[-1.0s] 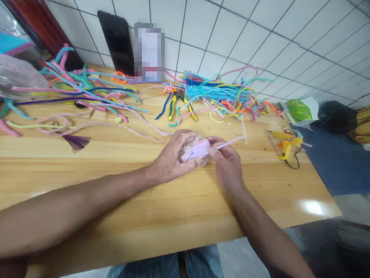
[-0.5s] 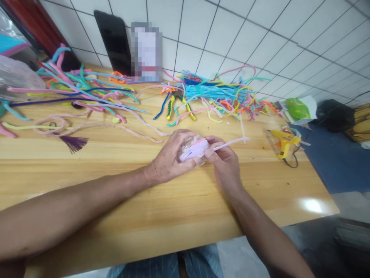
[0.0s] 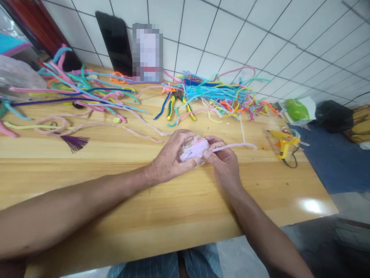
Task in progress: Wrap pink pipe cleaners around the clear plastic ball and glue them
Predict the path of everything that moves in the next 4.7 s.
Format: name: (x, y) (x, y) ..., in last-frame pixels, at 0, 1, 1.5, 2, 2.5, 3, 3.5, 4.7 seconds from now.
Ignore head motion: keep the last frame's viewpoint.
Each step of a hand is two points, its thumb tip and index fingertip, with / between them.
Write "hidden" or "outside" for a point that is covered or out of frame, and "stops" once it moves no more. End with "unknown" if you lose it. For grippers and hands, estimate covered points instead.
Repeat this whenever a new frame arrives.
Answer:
pale pink pipe cleaner: (232, 145) (235, 145) (237, 143) (231, 143) (226, 142) (226, 142) (229, 141) (225, 134)
right hand: (202, 152)/(208, 152) (204, 151)/(208, 154) (202, 153)/(208, 151) (200, 154)/(208, 140) (201, 154)/(205, 139) (199, 153)/(204, 137) (207, 148)/(203, 138) (202, 160)/(196, 150)

